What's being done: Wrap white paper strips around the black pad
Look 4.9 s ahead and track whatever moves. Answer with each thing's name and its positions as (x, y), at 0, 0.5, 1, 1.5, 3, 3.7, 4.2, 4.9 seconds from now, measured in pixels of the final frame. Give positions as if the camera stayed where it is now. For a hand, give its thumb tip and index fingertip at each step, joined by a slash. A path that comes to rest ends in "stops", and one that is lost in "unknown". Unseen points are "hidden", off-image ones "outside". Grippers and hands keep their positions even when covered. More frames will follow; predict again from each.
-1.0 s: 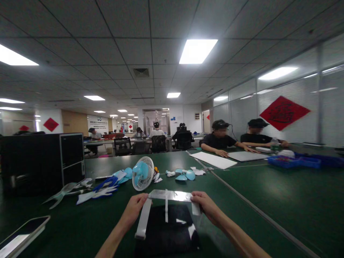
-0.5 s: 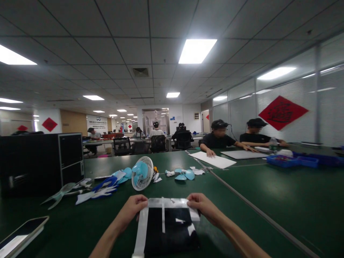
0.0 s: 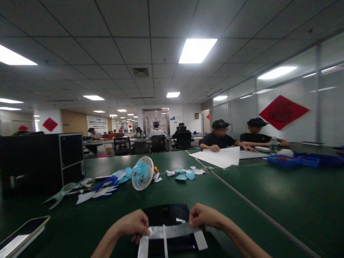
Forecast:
left hand: (150, 235)/(146, 235) (148, 237)/(147, 236) (152, 235)/(163, 233) (155, 236)/(166, 237) (156, 235)/(167, 237) (149, 238)/(155, 236) (145, 213)/(147, 214) (131, 212)/(132, 210)
right hand: (193, 226)/(193, 227) (193, 228)/(192, 228) (194, 230)/(192, 228) (181, 242)/(167, 245) (177, 257)/(162, 244) (196, 240)/(183, 235) (191, 227)/(184, 218) (167, 214)/(164, 208)

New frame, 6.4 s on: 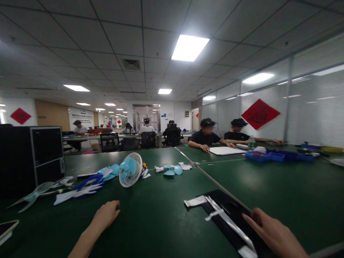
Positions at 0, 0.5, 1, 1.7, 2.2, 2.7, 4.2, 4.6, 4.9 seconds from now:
black rectangular pad: (234, 219) (234, 219) (234, 219) (234, 219) (234, 219) (231, 218) (156, 222) (155, 218) (155, 219)
clear film band with white paper strips: (222, 212) (222, 212) (220, 210) (192, 181) (195, 187) (195, 187) (193, 183) (194, 182) (195, 181)
left hand: (117, 211)/(120, 210) (117, 212)/(120, 210) (117, 212)/(120, 210) (117, 212)/(120, 210) (118, 212)/(120, 210) (118, 211)/(120, 210) (142, 220)/(139, 202) stops

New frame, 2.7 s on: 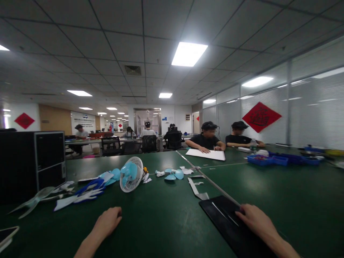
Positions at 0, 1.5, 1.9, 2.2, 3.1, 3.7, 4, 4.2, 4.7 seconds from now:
black rectangular pad: (234, 225) (158, 229) (156, 225) stops
clear film band with white paper strips: (197, 192) (195, 188) (196, 187) (197, 186) (158, 194) (157, 207) (157, 226) stops
left hand: (119, 218)/(121, 217) (143, 227)/(140, 208) (142, 224)/(139, 207) (142, 224)/(138, 207) (129, 190)/(135, 191) (140, 207)/(140, 212) (140, 229)/(136, 233) (140, 231)/(135, 235) (136, 233)/(133, 235)
right hand: (239, 212)/(242, 218) (195, 195)/(197, 191) (201, 193)/(200, 195) (205, 191)/(203, 193) (180, 200)/(180, 203) (178, 207)/(178, 208) (181, 222)/(180, 222) (179, 223)/(178, 222) (179, 223)/(176, 222)

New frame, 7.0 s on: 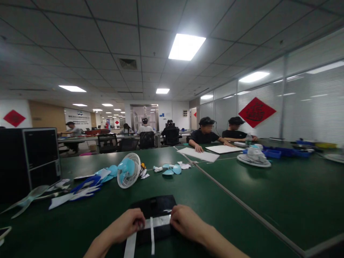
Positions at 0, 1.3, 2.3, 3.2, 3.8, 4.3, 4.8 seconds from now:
black rectangular pad: (155, 218) (152, 219) (227, 203) (231, 208) stops
clear film band with white paper strips: (154, 221) (153, 221) (217, 197) (219, 201) (219, 201) (208, 170) hidden
left hand: (139, 227)/(146, 228) (115, 211)/(116, 213) stops
right hand: (173, 222)/(173, 229) (155, 206)/(153, 200) (231, 193)/(232, 194) (240, 219)/(243, 218) (238, 218)/(237, 216) (216, 182)/(214, 179) unknown

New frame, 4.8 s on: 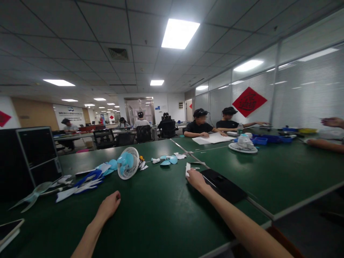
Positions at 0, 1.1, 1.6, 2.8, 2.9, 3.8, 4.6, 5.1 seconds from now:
black rectangular pad: (219, 186) (225, 182) (162, 209) (151, 207) (151, 206) (151, 203) stops
clear film band with white paper strips: hidden (189, 174) (189, 174) (190, 170) (190, 170) (177, 155) (154, 186) (152, 205)
left hand: (119, 199)/(120, 199) (119, 199)/(120, 199) (124, 194)/(124, 194) (140, 204)/(136, 191) (140, 203)/(136, 191) (139, 197)/(135, 187) (139, 188)/(141, 191) (138, 210)/(134, 213)

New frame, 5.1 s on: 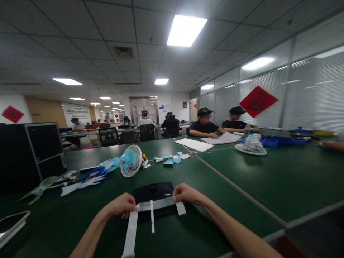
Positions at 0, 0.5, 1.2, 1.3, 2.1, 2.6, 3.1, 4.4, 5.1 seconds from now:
left hand: (139, 209)/(136, 212) (139, 208)/(137, 210) (143, 207)/(153, 205) (145, 207)/(154, 206) (144, 206)/(153, 206) (144, 207)/(153, 206) (144, 207)/(153, 206) (129, 196)/(130, 197) (119, 197)/(121, 196)
right hand: (175, 201)/(174, 199) (174, 199)/(172, 197) (174, 200)/(173, 197) (174, 200)/(173, 197) (162, 221)/(151, 217) (163, 227)/(152, 226) (167, 204)/(165, 208) (173, 192)/(169, 190) (154, 190)/(153, 186)

